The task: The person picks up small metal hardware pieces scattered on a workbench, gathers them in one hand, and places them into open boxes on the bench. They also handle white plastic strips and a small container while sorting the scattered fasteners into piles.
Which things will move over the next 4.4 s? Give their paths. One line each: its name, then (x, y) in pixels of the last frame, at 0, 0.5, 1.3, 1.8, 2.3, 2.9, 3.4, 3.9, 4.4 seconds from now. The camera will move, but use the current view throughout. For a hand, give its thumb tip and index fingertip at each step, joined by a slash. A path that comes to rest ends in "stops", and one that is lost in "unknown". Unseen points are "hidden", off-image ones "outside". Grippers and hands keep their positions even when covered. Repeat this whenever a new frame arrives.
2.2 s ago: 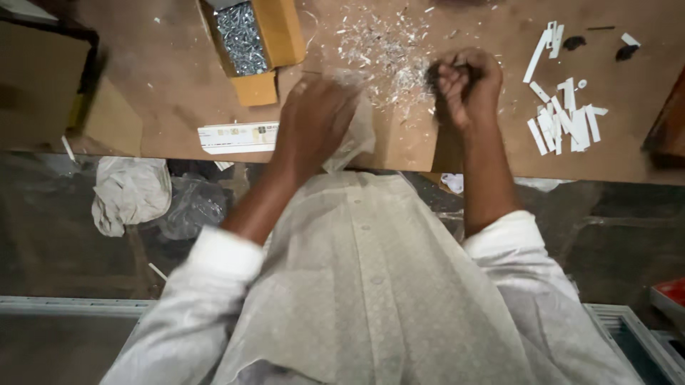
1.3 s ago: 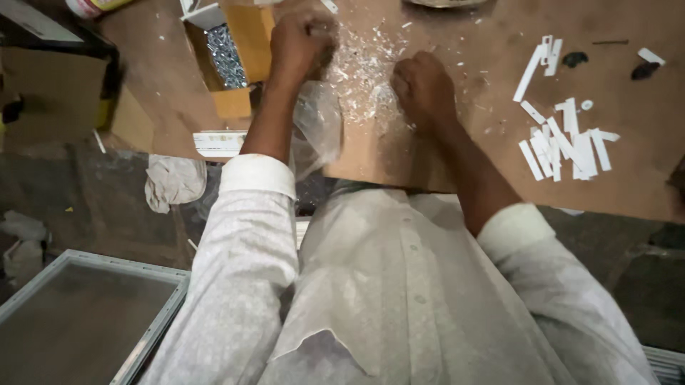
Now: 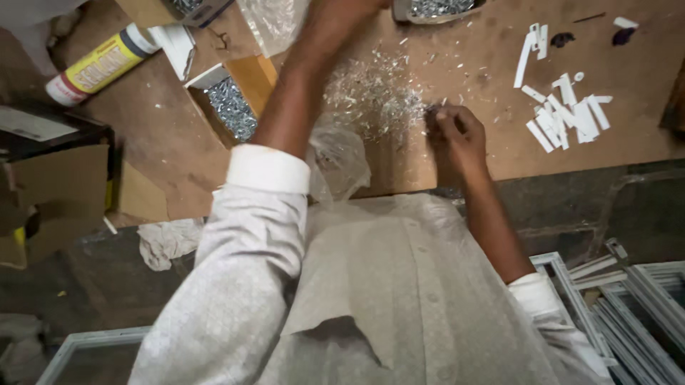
left hand: (395, 15)/(387, 12) (329, 29)/(332, 30) (401, 82)/(402, 84) (394, 85)/(396, 85) (373, 98)/(373, 93) (356, 151)/(363, 143) (381, 196)/(385, 189) (425, 167)/(425, 164) (410, 107)/(416, 100)
right hand: (443, 115)/(441, 114) (446, 115)/(447, 111) (440, 112)/(442, 112) (420, 108)/(424, 102) (405, 93)/(410, 92) (446, 106)/(444, 105) (315, 96)/(311, 87) (434, 147)/(419, 145) (432, 112)/(437, 106)

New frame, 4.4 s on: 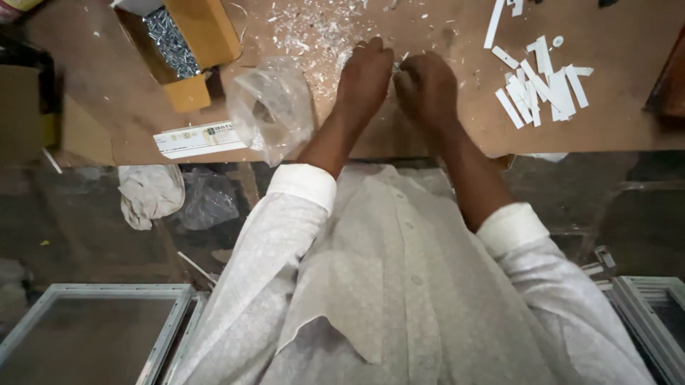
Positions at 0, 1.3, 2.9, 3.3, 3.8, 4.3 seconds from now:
left hand: (380, 69)/(387, 61) (375, 77)/(375, 71) (361, 59)/(366, 45) (355, 55)/(350, 50) (348, 64)/(357, 59) (351, 51)/(355, 45)
right hand: (398, 73)/(404, 67) (402, 64)/(408, 71) outside (374, 57)/(377, 55) (372, 60)/(377, 59) (426, 39)/(417, 33)

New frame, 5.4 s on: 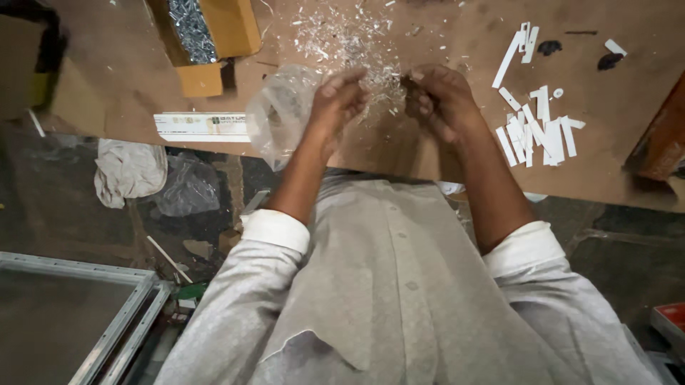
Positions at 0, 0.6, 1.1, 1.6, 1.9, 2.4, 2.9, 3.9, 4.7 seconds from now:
left hand: (360, 83)/(366, 71) (367, 82)/(374, 91) (363, 73)/(366, 69) (365, 72)/(369, 67) (368, 53)/(368, 49) (360, 69)/(354, 68) (358, 77)/(351, 73) (345, 80)/(342, 73) (376, 85)/(375, 82)
right hand: (417, 72)/(414, 79) (380, 27)/(386, 44) (387, 89)/(394, 88) (433, 80)/(434, 98) (411, 90)/(408, 99) (392, 100)/(391, 99) (365, 77)/(375, 72) (383, 80)/(384, 89) (403, 64)/(388, 80)

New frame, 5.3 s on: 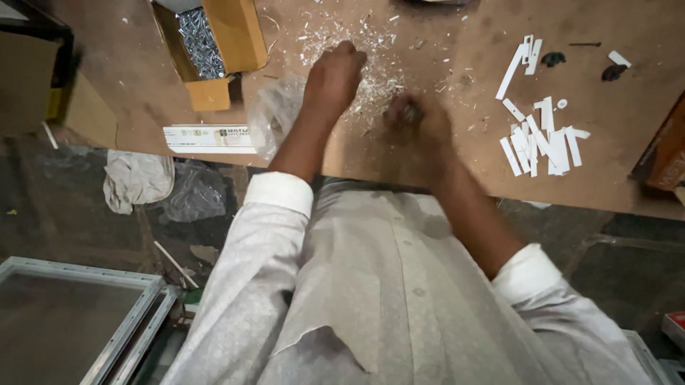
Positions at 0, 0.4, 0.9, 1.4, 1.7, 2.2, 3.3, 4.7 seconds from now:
left hand: (356, 65)/(360, 61) (358, 62)/(361, 57) (337, 52)/(337, 44) (351, 42)/(352, 37) (357, 45)/(361, 43) (356, 48)/(360, 43) (374, 78)/(387, 80) (342, 176)/(340, 159)

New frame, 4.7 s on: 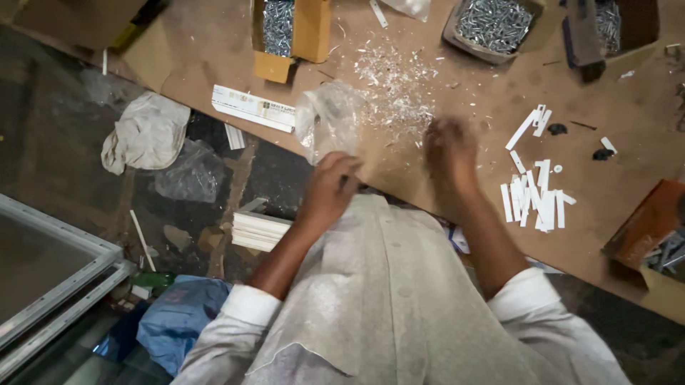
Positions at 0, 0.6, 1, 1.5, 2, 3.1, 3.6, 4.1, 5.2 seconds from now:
small clear plastic bag: (327, 120) (327, 120) (327, 120) (327, 120) (329, 118) (360, 124) (394, 110) (453, 119) (427, 116)
left hand: (356, 177)/(360, 161) (307, 182)/(309, 172) (284, 154)/(287, 143) (289, 138)/(294, 128) (325, 143)/(312, 135) (324, 110)/(331, 97) (362, 67)/(382, 65) (434, 91)/(439, 90) (396, 76)/(395, 73)
right hand: (441, 118)/(440, 122) (400, 72)/(402, 72) (421, 70)/(417, 71) (451, 70)/(446, 74) (360, 154)/(374, 125) (340, 129)/(339, 126) (386, 97)/(381, 92) (444, 97)/(436, 91) (447, 127)/(432, 117)

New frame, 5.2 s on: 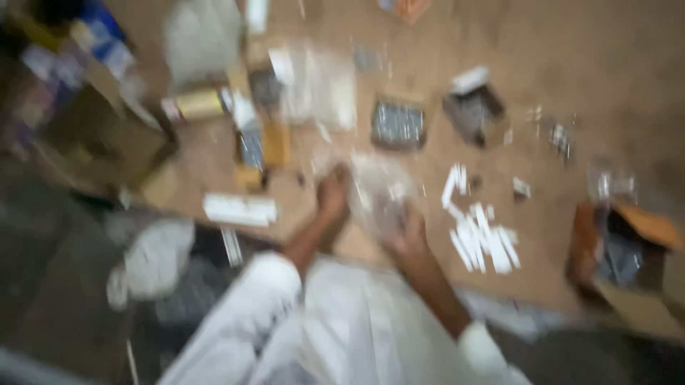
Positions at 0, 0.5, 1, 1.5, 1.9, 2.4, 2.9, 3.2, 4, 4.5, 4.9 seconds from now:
small clear plastic bag: (380, 195) (372, 188) (368, 179) stops
handful of small silver screws: hidden (413, 220) (398, 210) (392, 219) (390, 216) (383, 213) (386, 216) (386, 217) (385, 218) (385, 223) (379, 222)
left hand: (347, 169)/(348, 168) (360, 192)/(353, 173) (394, 231)/(400, 219) (383, 214)/(387, 206) (378, 226)/(377, 215) (384, 232)/(386, 221) (371, 210)/(376, 211) (367, 207)/(375, 210) (387, 237)/(382, 230) (360, 226)/(364, 230) (373, 236)/(371, 229)
right hand: (402, 201)/(389, 197) (434, 207)/(410, 193) (419, 198)/(390, 185) (410, 205)/(387, 195) (411, 204)/(384, 191) (402, 206)/(377, 193) (406, 206)/(381, 193) (407, 205)/(382, 193) (403, 208)/(377, 196) (406, 212)/(382, 200) (399, 211)/(373, 199)

